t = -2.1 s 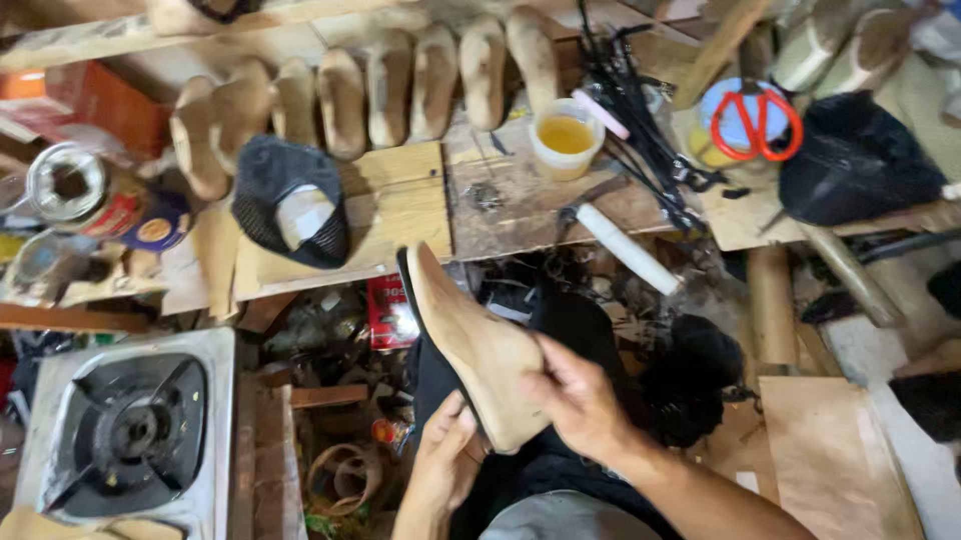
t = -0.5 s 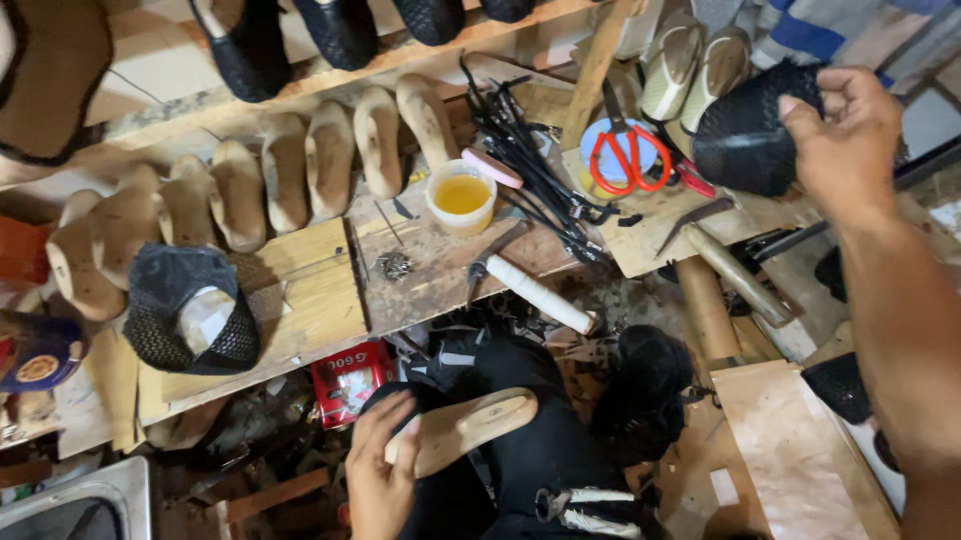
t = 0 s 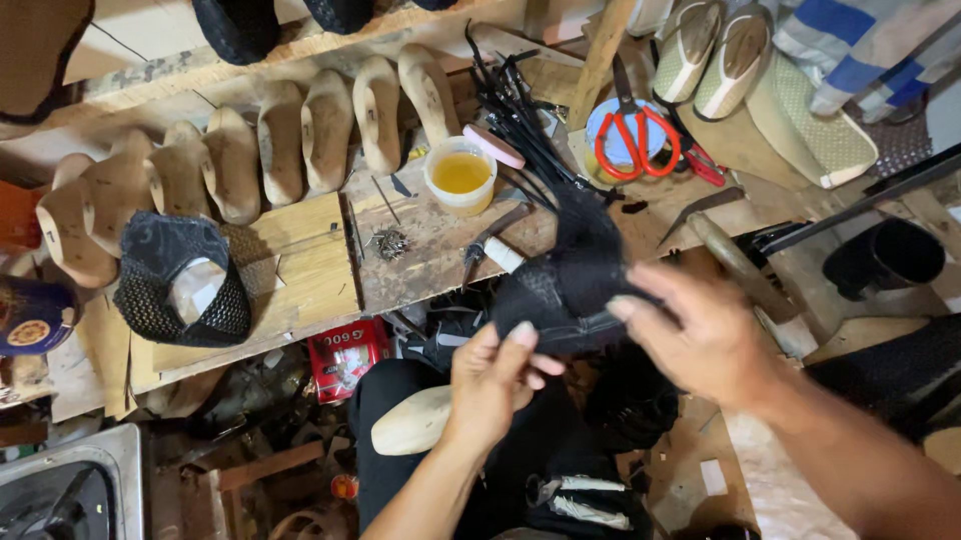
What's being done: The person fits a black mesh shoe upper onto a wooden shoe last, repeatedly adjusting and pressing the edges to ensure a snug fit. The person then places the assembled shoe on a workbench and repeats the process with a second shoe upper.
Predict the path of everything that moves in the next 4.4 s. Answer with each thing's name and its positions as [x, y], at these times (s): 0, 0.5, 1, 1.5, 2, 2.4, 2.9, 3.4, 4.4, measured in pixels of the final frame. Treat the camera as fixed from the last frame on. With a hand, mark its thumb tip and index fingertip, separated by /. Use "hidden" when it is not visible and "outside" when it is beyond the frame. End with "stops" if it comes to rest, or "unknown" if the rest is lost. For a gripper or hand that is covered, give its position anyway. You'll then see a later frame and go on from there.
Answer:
black mesh shoe upper: [568, 285] [470, 357] [461, 346] [467, 438] [487, 434] [449, 433] [441, 424] [449, 423] [448, 415]
stack of black mesh shoe uppers: [574, 288] [788, 110] [656, 227] stops
left hand: [528, 331]/[539, 324] [374, 420]/[404, 398] [464, 414]/[488, 402] [301, 478]/[379, 400] [418, 472]/[406, 419] [394, 455]/[384, 406] [379, 441]/[390, 430] [385, 435]/[394, 444] [387, 423]/[385, 436]
right hand: [621, 312]/[631, 270] [788, 108]/[804, 51] [522, 413]/[517, 386] [583, 350]/[569, 343] [591, 360]/[590, 311] [561, 438]/[535, 367] [534, 410]/[529, 371] [539, 398]/[529, 372] [548, 391]/[542, 365]

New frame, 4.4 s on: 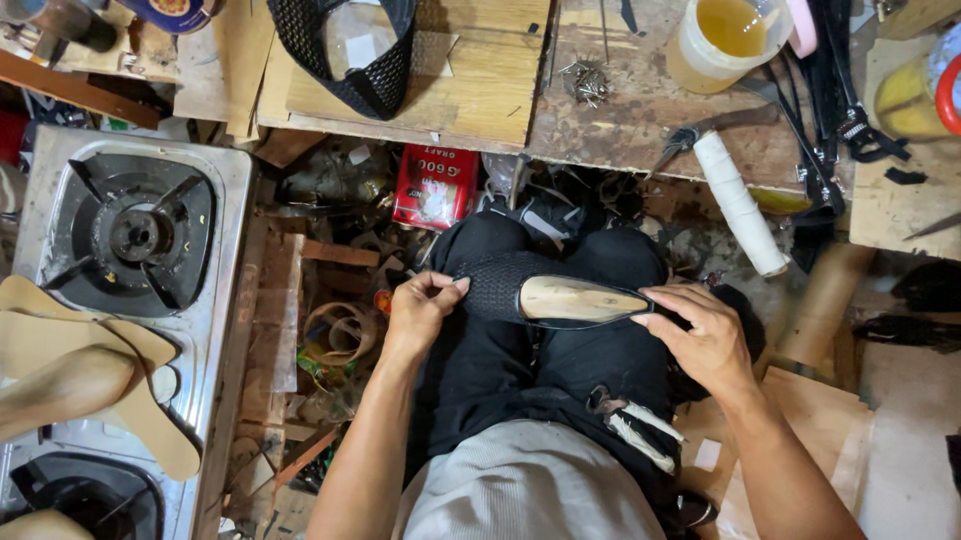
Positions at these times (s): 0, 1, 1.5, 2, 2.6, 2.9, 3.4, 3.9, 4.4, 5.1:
wooden shoe last with insole: [556, 299] [569, 309] [591, 330] [584, 344] [575, 346] [576, 344] [572, 345] [589, 337] [603, 336] [597, 331]
black mesh shoe upper: [541, 294] [545, 304] [531, 316] [528, 324] [539, 327] [550, 325] [538, 322] [530, 316] [538, 314] [538, 311]
left hand: [474, 271]/[466, 282] [455, 278]/[455, 289] [427, 301]/[429, 308] [418, 298]/[420, 301] [421, 303]/[423, 300] [445, 317]/[426, 288] [420, 308]/[419, 308] [411, 312]/[415, 310] [426, 305]/[431, 311] [435, 296]/[443, 295]
right hand: [642, 319]/[651, 292] [640, 321]/[638, 289] [647, 352]/[635, 319] [635, 377]/[640, 345] [650, 387]/[660, 352] [669, 387]/[678, 353] [644, 386]/[646, 353] [661, 354]/[645, 329] [648, 352]/[658, 329] [675, 335]/[657, 316]

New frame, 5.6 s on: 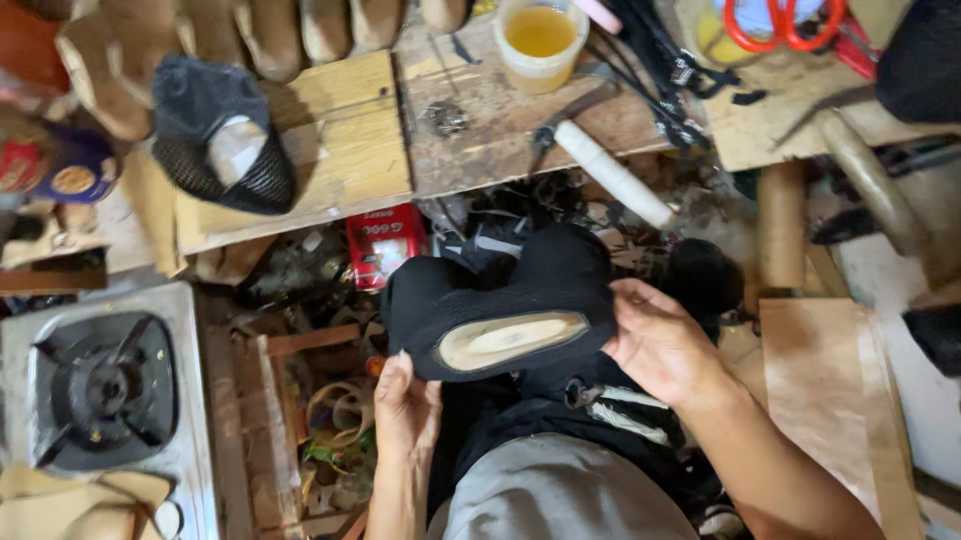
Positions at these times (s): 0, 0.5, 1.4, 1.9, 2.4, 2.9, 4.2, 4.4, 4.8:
wooden shoe last with insole: [505, 337] [541, 305] [550, 271] [512, 344] [453, 317] [465, 335] [508, 363] [512, 364] [521, 376]
black mesh shoe upper: [503, 330] [521, 307] [539, 289] [507, 342] [449, 322] [460, 337] [508, 360] [512, 361] [519, 373]
lasting pincers with white handles: [617, 408] [617, 408] [617, 408] [617, 408] [617, 408] hidden [612, 342] [587, 336] [574, 356]
left hand: [398, 353]/[407, 347] [431, 330]/[433, 330] [490, 338]/[460, 305] [483, 297]/[489, 281] [379, 278]/[388, 265] [404, 290]/[413, 283] [494, 322]/[495, 288] [502, 323]/[503, 289] [520, 339]/[518, 300]
right hand: [624, 303]/[610, 285] [622, 269]/[621, 252] [540, 310]/[543, 275] [519, 308]/[510, 257] [533, 363]/[521, 323] [537, 378]/[528, 363] [623, 368]/[627, 348] [638, 346]/[618, 286] [578, 365]/[575, 360]

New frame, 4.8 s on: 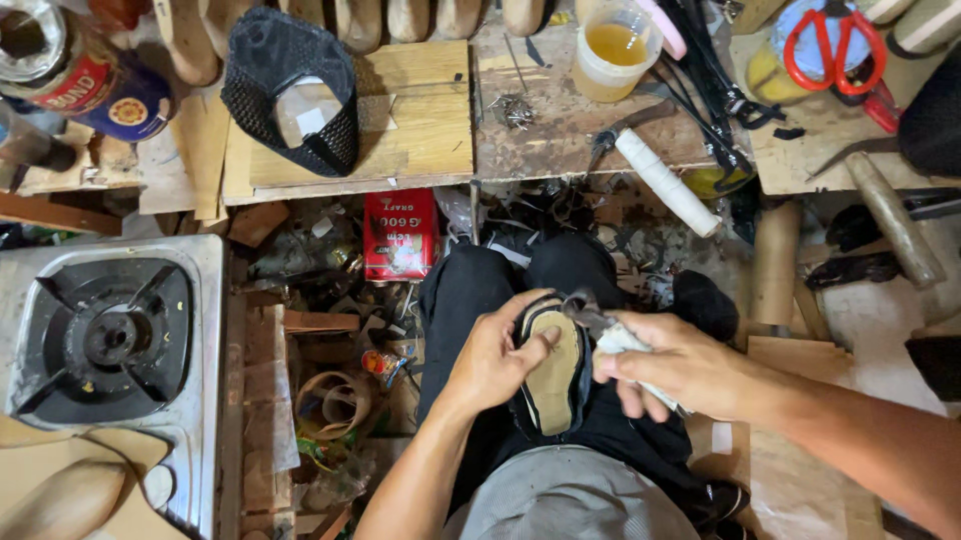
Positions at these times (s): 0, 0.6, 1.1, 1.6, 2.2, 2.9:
wooden shoe last with insole: [551, 369] [579, 379] [558, 373] [556, 377] [549, 386] [545, 383]
black mesh shoe upper: [550, 366] [582, 369] [561, 362] [557, 369] [549, 381] [543, 380]
lasting pincers with white handles: [619, 348] [653, 351] [601, 342] [596, 350] [597, 366] [767, 445]
left hand: [556, 332]/[554, 296] [582, 362]/[582, 314] [569, 338]/[562, 290] [558, 343]/[562, 296] [546, 319]/[544, 311] [534, 351]/[528, 302]
right hand: [608, 365]/[601, 362] [637, 360]/[658, 376] [593, 348]/[592, 343] [591, 359]/[597, 363] [584, 369]/[597, 384] [708, 436]/[690, 394]

